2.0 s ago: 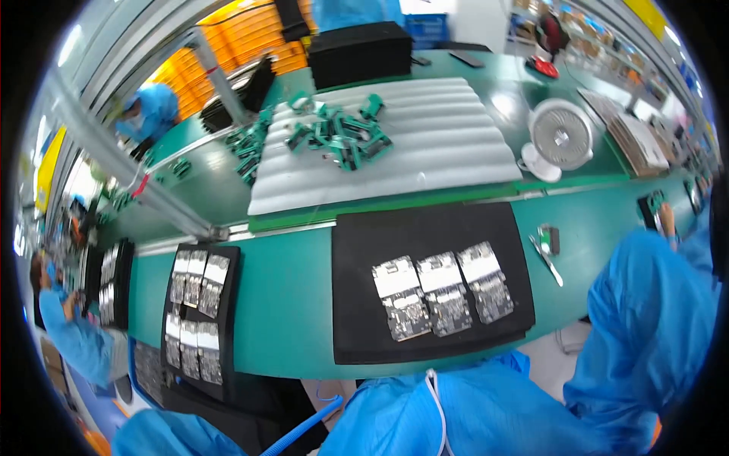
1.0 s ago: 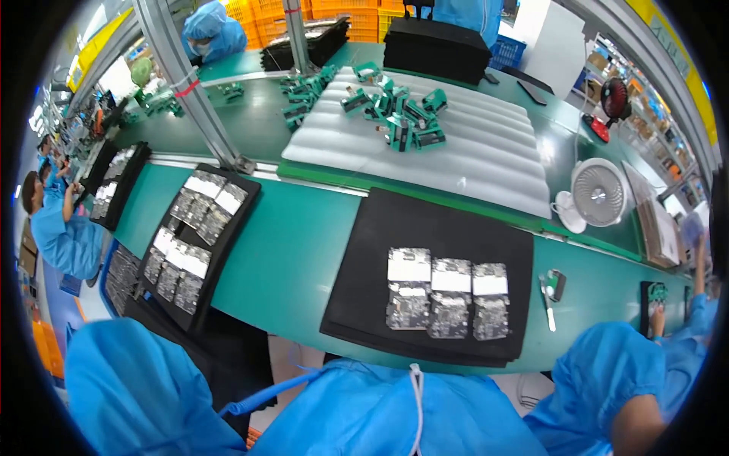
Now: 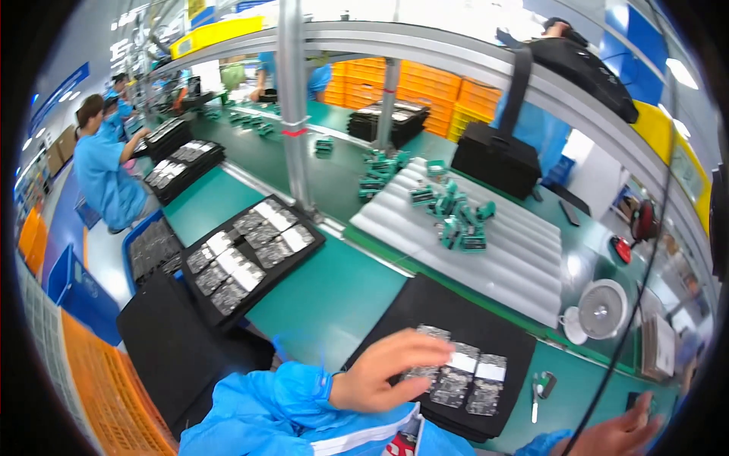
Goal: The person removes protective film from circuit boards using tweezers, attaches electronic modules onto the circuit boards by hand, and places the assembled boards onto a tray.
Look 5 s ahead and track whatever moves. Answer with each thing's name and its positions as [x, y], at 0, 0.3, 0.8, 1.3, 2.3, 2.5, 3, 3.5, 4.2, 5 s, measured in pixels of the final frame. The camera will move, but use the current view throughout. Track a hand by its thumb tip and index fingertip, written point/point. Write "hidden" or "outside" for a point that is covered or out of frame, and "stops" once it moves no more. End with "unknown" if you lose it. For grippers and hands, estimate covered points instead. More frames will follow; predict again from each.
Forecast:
black waist bag: [579, 75] [579, 75] [579, 75] [579, 75] [579, 75] [579, 75] [579, 75] [570, 70] [593, 84] [589, 78]
left hand: [425, 389]/[445, 365] [434, 393]/[447, 385] [410, 357]/[416, 346] [430, 339]/[439, 326] [431, 334]/[438, 327] [429, 335]/[436, 327] [471, 190]/[479, 165] [531, 73]/[533, 61] [677, 168]/[683, 159] [603, 255]/[620, 244]

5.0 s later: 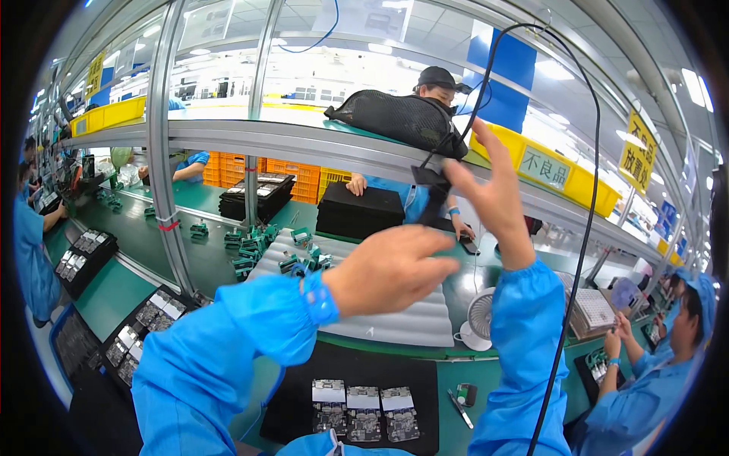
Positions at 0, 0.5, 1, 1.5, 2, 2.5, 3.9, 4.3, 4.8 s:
metal tweezers: [460, 410] [460, 410] [460, 410] [460, 410] [460, 410] [460, 410] [460, 410] [453, 405] [409, 395]
left hand: [438, 278]/[452, 264] [346, 406]/[357, 392] [309, 417]/[310, 404] [309, 415]/[311, 403] [311, 413]/[314, 403] [311, 412]/[314, 401] [357, 440]/[364, 411] [383, 447]/[399, 422] [388, 444]/[399, 423]
right hand: [455, 162]/[471, 121] [461, 144]/[469, 129] [477, 256]/[495, 229] [538, 201]/[536, 212] [478, 128]/[471, 123] [470, 147]/[479, 127] [399, 437]/[407, 411] [454, 410]/[461, 406] [409, 403]/[416, 400]

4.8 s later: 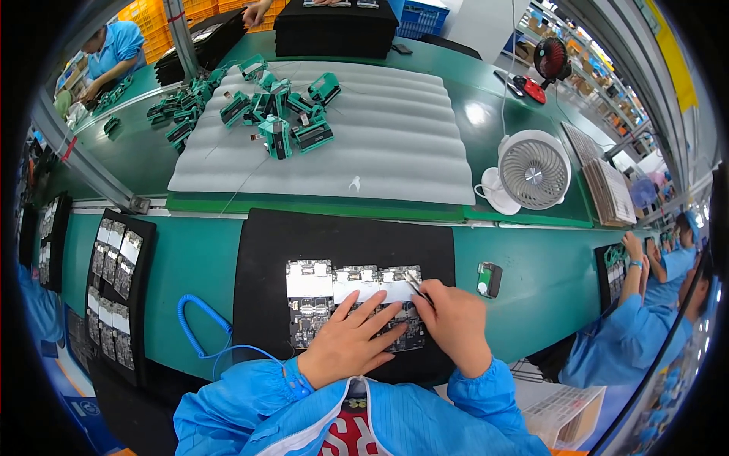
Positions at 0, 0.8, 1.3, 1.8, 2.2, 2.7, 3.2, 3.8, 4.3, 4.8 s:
metal tweezers: [417, 286] [408, 291] [366, 290] [367, 289] [357, 287] [345, 285] [322, 281] [455, 239] hidden hidden
left hand: [390, 357]/[404, 328] [395, 355]/[409, 327] [364, 352]/[368, 320] [368, 350]/[372, 319] [372, 347]/[374, 316] [350, 346]/[346, 314] [338, 344]/[333, 313] [329, 321]/[327, 293] [293, 266]/[292, 256] [295, 272]/[296, 263]
right hand: [417, 299]/[427, 294] [413, 301]/[414, 289] [370, 297]/[376, 292] [371, 297]/[370, 282] [375, 297]/[372, 282] [345, 286]/[349, 277] [328, 288]/[326, 271] [453, 250]/[457, 233] [389, 208]/[388, 178] [195, 144]/[183, 103]

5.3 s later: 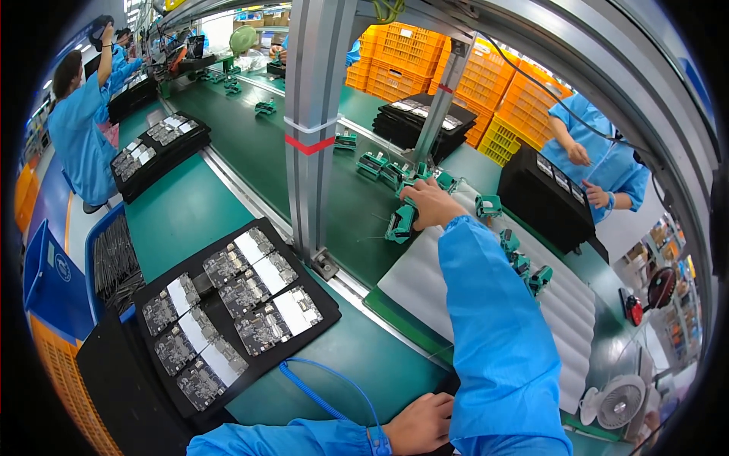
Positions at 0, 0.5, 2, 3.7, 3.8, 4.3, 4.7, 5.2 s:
green electronic module: hidden hidden [535, 355] [559, 417] [572, 425] [545, 433] [540, 432] [538, 432]
left hand: [449, 437]/[448, 424] [453, 433]/[457, 423] [455, 408]/[461, 401] [542, 422]/[563, 401] [554, 433]/[574, 409] [528, 442]/[550, 417] [519, 442]/[546, 418] [517, 444]/[545, 417]
right hand: [417, 229]/[402, 195] [400, 228]/[376, 215] [535, 366]/[543, 355] outside/[559, 446] outside/[562, 448] outside/[537, 452] outside outside

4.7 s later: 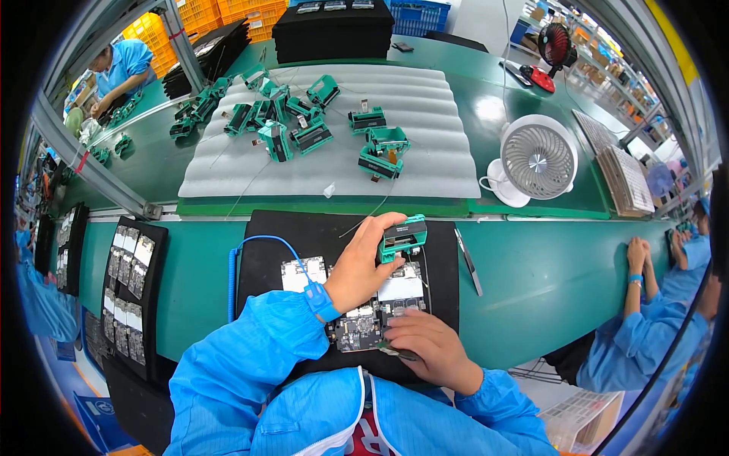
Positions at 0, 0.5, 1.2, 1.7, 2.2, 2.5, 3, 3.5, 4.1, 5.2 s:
small green and black pressing tool: [403, 352] [398, 344] [411, 277] [405, 273] [412, 280] [420, 278] [421, 272] [372, 296] [375, 328] hidden
green electronic module: [379, 164] [379, 164] [379, 164] [379, 164] [378, 160] [389, 166] [331, 174] [332, 219] [350, 239] [366, 237]
left hand: [400, 261]/[402, 217] [400, 264]/[402, 217] [396, 263]/[414, 219] [390, 265]/[413, 222] [381, 178]/[377, 146] [381, 177]/[379, 157] [333, 159]/[324, 147] [341, 241]/[326, 193] [360, 262]/[355, 215] [363, 269]/[364, 203]
right hand: [397, 350]/[397, 341] [391, 347]/[391, 335] [418, 282]/[417, 273] [416, 277]/[414, 272] [418, 289]/[412, 275] [427, 280]/[409, 264] [431, 277]/[411, 262] [372, 303]/[371, 290] [373, 335]/[368, 322] [375, 321]/[363, 305]

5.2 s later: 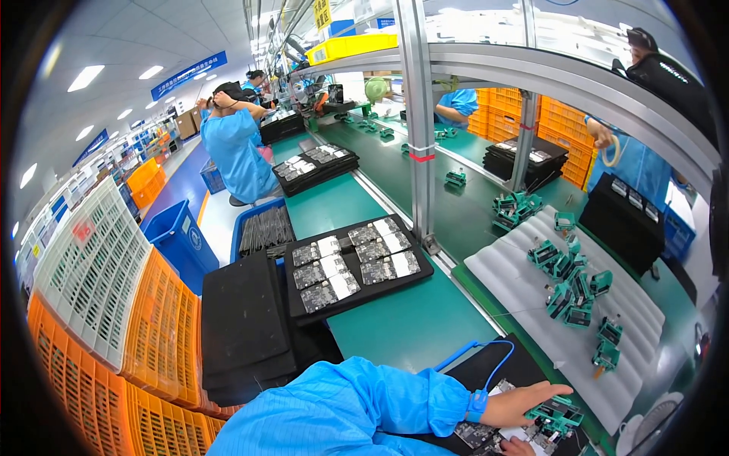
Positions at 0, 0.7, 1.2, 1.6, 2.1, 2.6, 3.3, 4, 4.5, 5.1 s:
small green and black pressing tool: hidden hidden [523, 455] [532, 431] [524, 426] [523, 443] outside [512, 453] [462, 450] [459, 455]
green electronic module: [559, 301] [559, 301] [559, 301] [559, 301] [559, 301] [559, 301] [559, 301] [554, 301] [529, 354] [513, 374]
left hand: [522, 425]/[570, 388] [538, 411]/[574, 387] [520, 406]/[569, 377] [522, 408]/[571, 380] [520, 411]/[571, 385] [521, 412]/[571, 388] [556, 383]/[575, 345] [543, 314]/[552, 287] [524, 368]/[534, 336] [499, 390]/[520, 356]
right hand: outside/[503, 445] outside/[501, 449] [513, 454]/[522, 445] [528, 434]/[536, 427] [524, 434]/[530, 429] [528, 434]/[531, 430] outside [502, 453]/[511, 446] [450, 455]/[464, 447] outside/[459, 453]

